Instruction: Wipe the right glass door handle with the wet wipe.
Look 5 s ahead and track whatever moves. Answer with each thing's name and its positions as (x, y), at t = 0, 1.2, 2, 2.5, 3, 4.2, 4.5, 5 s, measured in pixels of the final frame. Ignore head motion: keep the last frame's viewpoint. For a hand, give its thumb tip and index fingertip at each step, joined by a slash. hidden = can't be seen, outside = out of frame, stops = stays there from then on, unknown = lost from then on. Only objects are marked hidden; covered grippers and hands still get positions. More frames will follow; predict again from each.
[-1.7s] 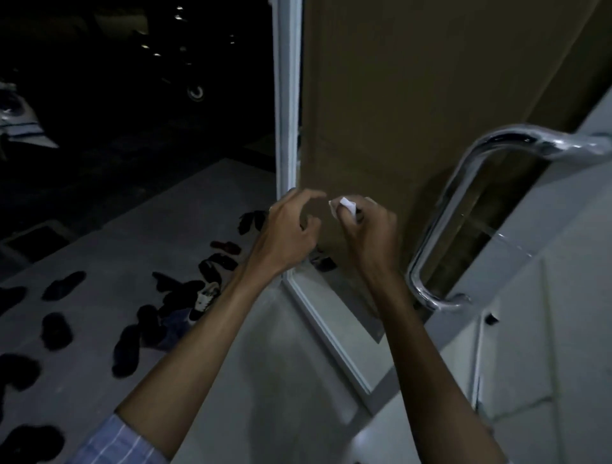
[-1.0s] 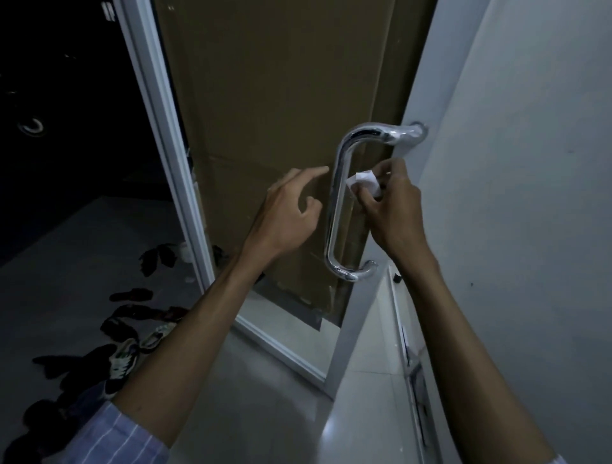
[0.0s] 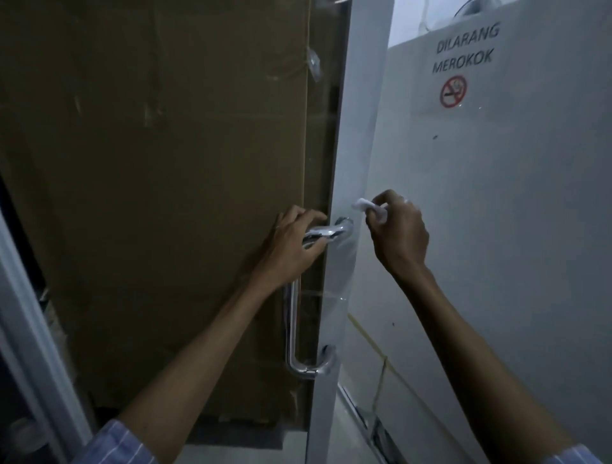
white wet wipe: (369, 208) (339, 224) (338, 220) (339, 221) (335, 224) (339, 218) stops
right hand: (374, 206)/(376, 204) (336, 248)/(345, 222) (337, 228)/(328, 222) (347, 233)/(343, 212) (323, 256)/(341, 226) (341, 233)/(333, 212) (355, 227)/(345, 210) (354, 222)/(342, 210)

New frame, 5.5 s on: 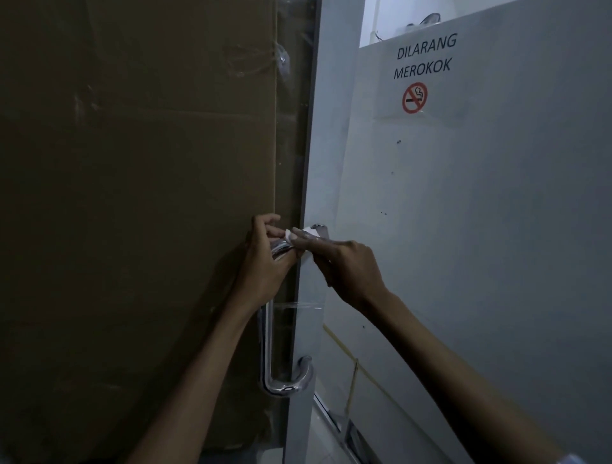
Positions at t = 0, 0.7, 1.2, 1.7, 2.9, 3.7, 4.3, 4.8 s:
white wet wipe: (300, 234) (305, 244) (315, 231) (314, 231) (298, 244) (300, 237) (290, 239) (294, 242)
left hand: (302, 248)/(279, 216) (289, 251)/(274, 222) (290, 249)/(277, 225) (290, 249)/(277, 225) (294, 250)/(279, 227) (292, 249)/(278, 228) (280, 229)/(280, 226) (288, 230)/(292, 229)
right hand: (312, 253)/(298, 229) (307, 269)/(296, 246) (330, 240)/(316, 224) (328, 238)/(315, 224) (314, 260)/(304, 240) (313, 244)/(300, 228) (301, 228)/(301, 226) (327, 239)/(316, 228)

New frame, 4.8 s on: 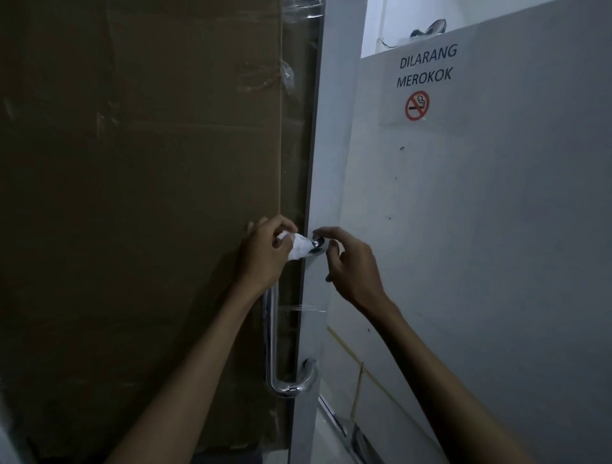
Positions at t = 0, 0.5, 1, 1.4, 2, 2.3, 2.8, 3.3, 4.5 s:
white wet wipe: (297, 246) (327, 243) (334, 241) (312, 248) (300, 242) (294, 246) (287, 251) (285, 246) (280, 248)
left hand: (292, 234)/(296, 233) (323, 244)/(329, 241) (334, 228)/(327, 236) (307, 247)/(310, 233) (295, 243)/(297, 231) (297, 247)/(296, 237) (291, 252)/(285, 250) (288, 246)/(281, 253) (278, 255)/(277, 252)
right hand: (328, 243)/(319, 232) (340, 240)/(326, 219) (344, 244)/(328, 222) (342, 246)/(326, 223) (338, 251)/(321, 227) (337, 255)/(320, 228) (334, 257)/(320, 227) stops

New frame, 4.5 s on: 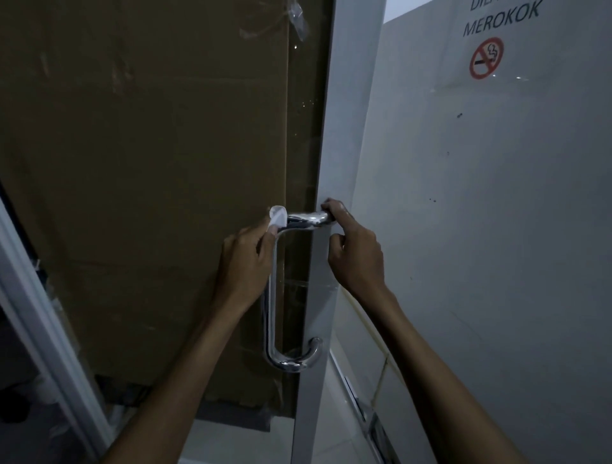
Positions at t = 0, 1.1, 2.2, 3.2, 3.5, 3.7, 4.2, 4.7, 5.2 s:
white wet wipe: (277, 217) (275, 222) (268, 232) (277, 222) (271, 221) (275, 218) (274, 223) (271, 240) (270, 236)
left hand: (271, 225)/(276, 222) (279, 235)/(272, 216) (279, 241)/(277, 237) (282, 237)/(282, 216) (276, 237)/(280, 223) (262, 234)/(271, 219) (264, 240)/(275, 236) (256, 239)/(267, 241) (253, 238)/(264, 234)
right hand: (339, 239)/(329, 202) (338, 240)/(328, 205) (338, 237)/(327, 205) (337, 234)/(327, 203) (278, 250)/(265, 216) (279, 257)/(268, 217) (294, 267)/(270, 224) (299, 285)/(266, 245) (290, 284)/(276, 246)

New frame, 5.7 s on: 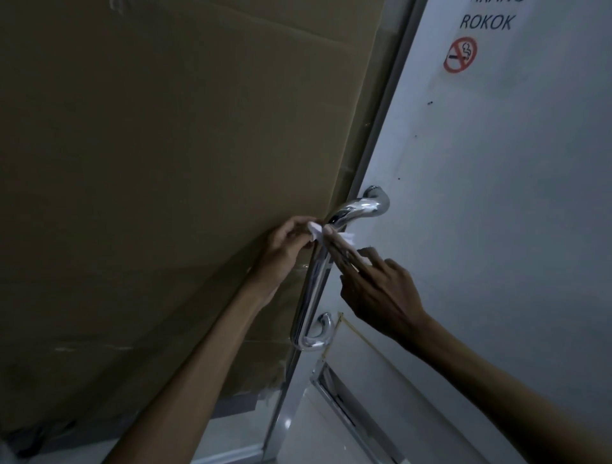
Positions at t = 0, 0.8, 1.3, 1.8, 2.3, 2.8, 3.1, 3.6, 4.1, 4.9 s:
white wet wipe: (329, 235) (332, 233) (326, 235) (326, 234) (318, 226) (326, 232) (320, 253) (320, 260) (319, 265) (321, 266)
left hand: (313, 228)/(321, 222) (326, 221)/(325, 224) (315, 226)/(315, 227) (323, 231)/(323, 223) (314, 230)/(322, 224) (304, 229)/(316, 222) (302, 234)/(321, 236) (303, 239)/(316, 239) (303, 241)/(314, 241) (301, 234)/(321, 239)
right hand: (347, 283)/(342, 245) (342, 225)/(336, 223) (335, 236)/(338, 216) (335, 232)/(328, 220) (317, 266)/(318, 220) (348, 259)/(317, 236) (344, 269)/(310, 256) (338, 284)/(311, 267) (341, 283)/(311, 272) (335, 280)/(309, 270)

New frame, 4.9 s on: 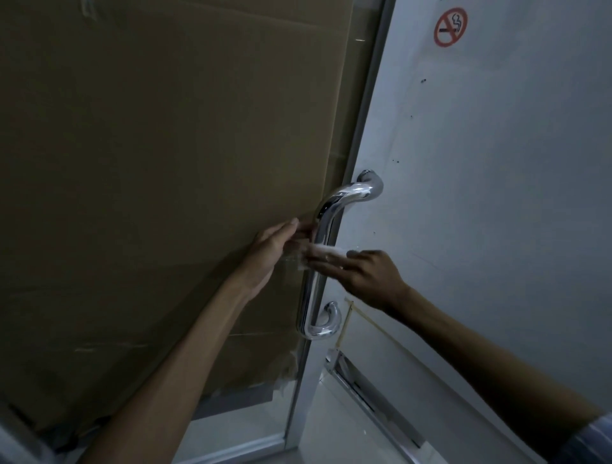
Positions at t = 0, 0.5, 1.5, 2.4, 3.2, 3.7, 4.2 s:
white wet wipe: (318, 253) (319, 245) (317, 267) (340, 184) (363, 175) (369, 174) (383, 177)
left hand: (296, 223)/(315, 226) (296, 226)/(313, 227) (293, 238)/(311, 236) (299, 228)/(311, 230) (352, 188)/(347, 187) (349, 191)/(345, 189) (360, 191)/(352, 187)
right hand: (333, 266)/(307, 257) (337, 262)/(308, 252) (336, 282)/(308, 273) (361, 205)/(348, 175) (384, 186)/(369, 167) (389, 186)/(376, 164) (388, 198)/(386, 179)

